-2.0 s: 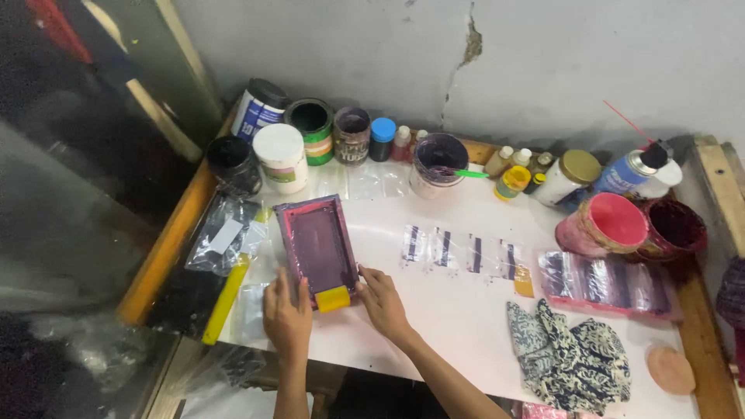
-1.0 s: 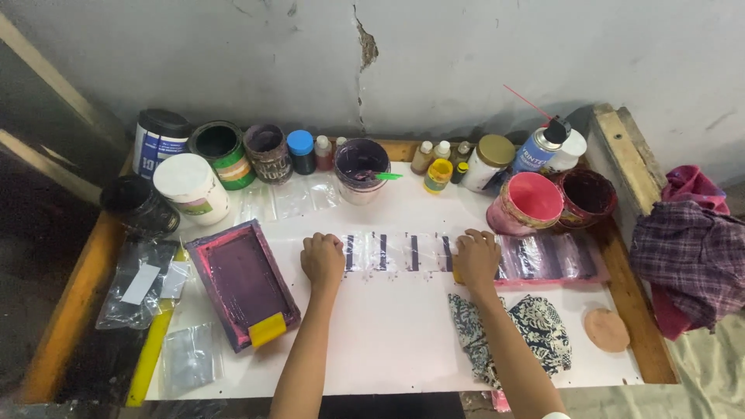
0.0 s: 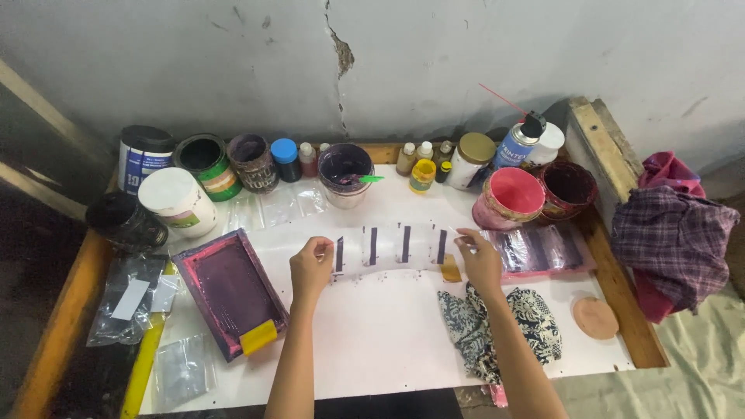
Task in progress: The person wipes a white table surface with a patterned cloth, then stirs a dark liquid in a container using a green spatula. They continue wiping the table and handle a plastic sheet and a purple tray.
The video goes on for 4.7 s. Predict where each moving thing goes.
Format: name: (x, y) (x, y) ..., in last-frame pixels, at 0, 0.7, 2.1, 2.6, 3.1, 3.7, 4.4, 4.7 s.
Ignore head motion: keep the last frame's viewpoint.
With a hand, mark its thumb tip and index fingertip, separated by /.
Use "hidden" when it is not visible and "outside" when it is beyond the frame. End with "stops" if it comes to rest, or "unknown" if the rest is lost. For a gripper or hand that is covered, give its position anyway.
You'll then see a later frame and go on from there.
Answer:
black and white patterned cloth: (508, 332) (508, 332) (477, 335) (390, 315) (398, 315) (374, 315) (334, 273) (343, 314)
clear plastic sheet with dark stripes: (391, 247) (516, 251) stops
left hand: (330, 248)/(330, 245) (449, 248)/(440, 235) (454, 335)/(456, 328) (380, 322)/(378, 330) (381, 323)/(376, 330) (372, 318)/(370, 328) (338, 305)/(343, 313) (347, 311)/(352, 323)
right hand: (457, 243)/(457, 233) (582, 241)/(582, 224) (505, 325)/(513, 310) (393, 286)/(395, 266) (417, 292)/(417, 268) (377, 295)/(371, 274) (334, 252)/(330, 232) (338, 310)/(329, 287)

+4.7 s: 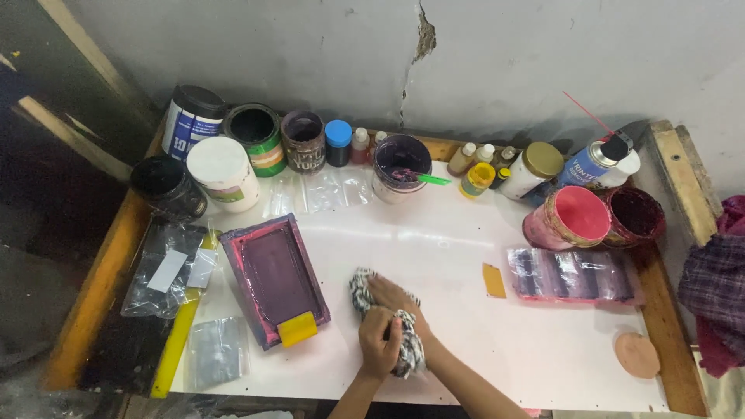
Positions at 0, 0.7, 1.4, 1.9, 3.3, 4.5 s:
black and white patterned cloth: (390, 320) (425, 277) (423, 276) (433, 281) (427, 297) (414, 318)
left hand: (396, 318)/(397, 330) (398, 306)/(397, 296) (397, 308)/(397, 300) (402, 309)/(402, 302) (405, 313)/(402, 322) (405, 315)/(404, 324)
right hand: (375, 309)/(367, 284) (454, 252)/(455, 228) (453, 243)/(451, 224) (467, 265)/(468, 238) (454, 266)/(453, 246) (420, 299)/(418, 281)

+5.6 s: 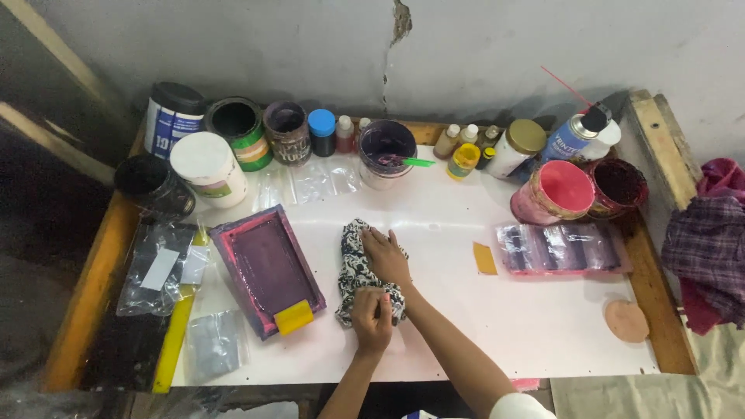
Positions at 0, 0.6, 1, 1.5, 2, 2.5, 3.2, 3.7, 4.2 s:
black and white patterned cloth: (361, 274) (344, 288) (353, 296) (337, 282) (421, 284) (427, 268) (415, 265) (401, 281) (428, 324)
left hand: (384, 296)/(389, 304) (390, 300)/(393, 306) (376, 298)/(383, 308) (371, 295)/(378, 303) (395, 291)/(400, 298) (402, 292)/(398, 305) (390, 290)/(385, 313) (383, 287)/(385, 298) (423, 309)/(411, 306)
right hand: (366, 250)/(360, 231) (344, 269)/(332, 249) (358, 287)/(331, 274) (326, 254)/(310, 236) (453, 274)/(443, 246) (452, 239)/(455, 214) (456, 251)/(465, 224) (422, 272)/(409, 240) (455, 310)/(448, 274)

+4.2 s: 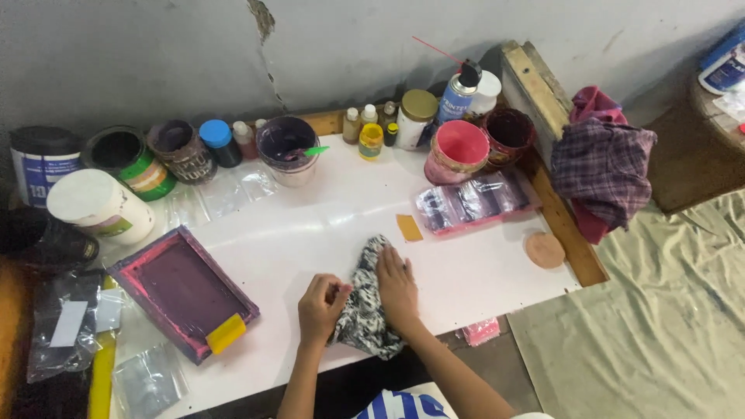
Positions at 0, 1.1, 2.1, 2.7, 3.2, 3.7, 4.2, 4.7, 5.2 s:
black and white patterned cloth: (365, 303) (357, 303) (351, 303) (350, 318) (340, 325) (324, 324) (359, 319) (348, 254) (340, 297)
left hand: (350, 289)/(342, 290) (352, 279)/(345, 282) (344, 278)/(338, 279) (336, 278)/(336, 289) (336, 278)/(319, 271) (326, 292)/(318, 270) (347, 289)/(350, 273) (326, 279)/(324, 307) (304, 278)/(316, 283)
right hand: (393, 283)/(379, 251) (355, 273)/(350, 259) (353, 286)/(352, 257) (336, 276)/(341, 278) (328, 286)/(332, 273) (308, 274)/(308, 271) (364, 255)/(365, 263) (320, 222)/(336, 198) (307, 264)/(304, 244)

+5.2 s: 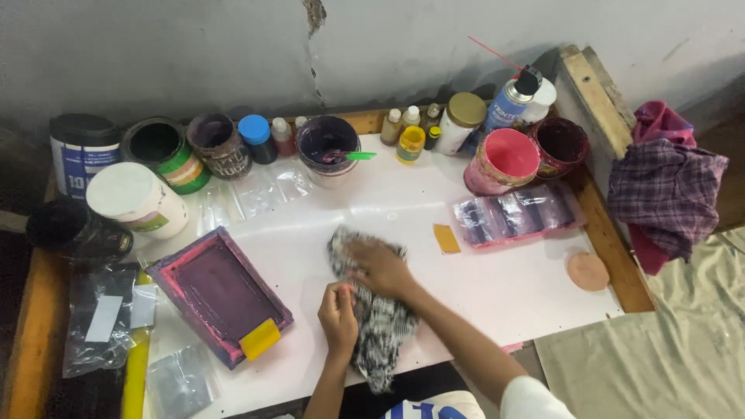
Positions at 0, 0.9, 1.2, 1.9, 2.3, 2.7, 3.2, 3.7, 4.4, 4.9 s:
black and white patterned cloth: (375, 308) (479, 318) (475, 298) (475, 305) (389, 327) (380, 290) (393, 297) (334, 288) (371, 278) (372, 238)
left hand: (342, 289)/(352, 293) (346, 288)/(357, 311) (350, 286)/(360, 309) (365, 287)/(365, 294) (378, 293)/(370, 284) (358, 289)/(359, 285) (365, 293)/(358, 312) (350, 294)/(357, 299) (373, 292)/(370, 300) (375, 293)/(373, 300)
right hand: (344, 273)/(339, 250) (520, 278)/(535, 263) (496, 276)/(502, 269) (491, 279)/(518, 271) (375, 296)/(381, 265) (362, 257)/(367, 234) (384, 250)/(396, 225) (307, 268)/(300, 245) (356, 255)/(351, 232) (384, 197)/(389, 184)

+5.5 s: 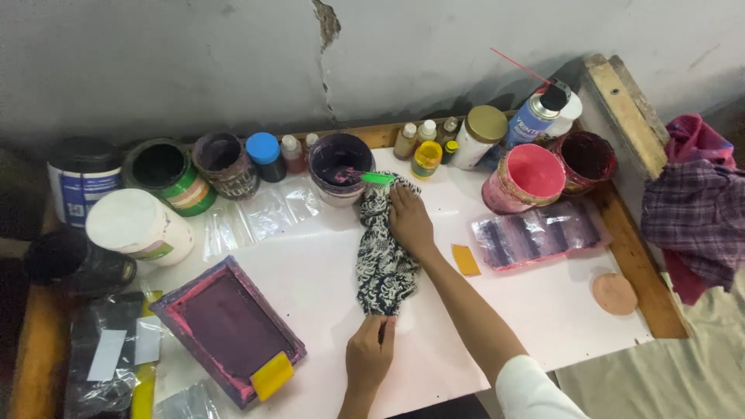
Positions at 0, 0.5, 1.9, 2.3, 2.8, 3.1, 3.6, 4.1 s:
black and white patterned cloth: (384, 248) (384, 242) (427, 337) (444, 338) (453, 354) (452, 353) (431, 319) (416, 293)
left hand: (392, 322)/(390, 327) (392, 321)/(390, 327) (364, 320)/(363, 305) (369, 317)/(365, 315) (384, 332)/(386, 312) (410, 348)/(396, 322) (360, 317)/(342, 304) (371, 320)/(366, 306)
right hand: (391, 207)/(392, 187) (384, 190)/(386, 173) (452, 336)/(472, 341) (392, 365)/(394, 345) (394, 343)/(386, 313) (424, 320)/(417, 303) (402, 268)/(401, 249) (372, 241)/(378, 219)

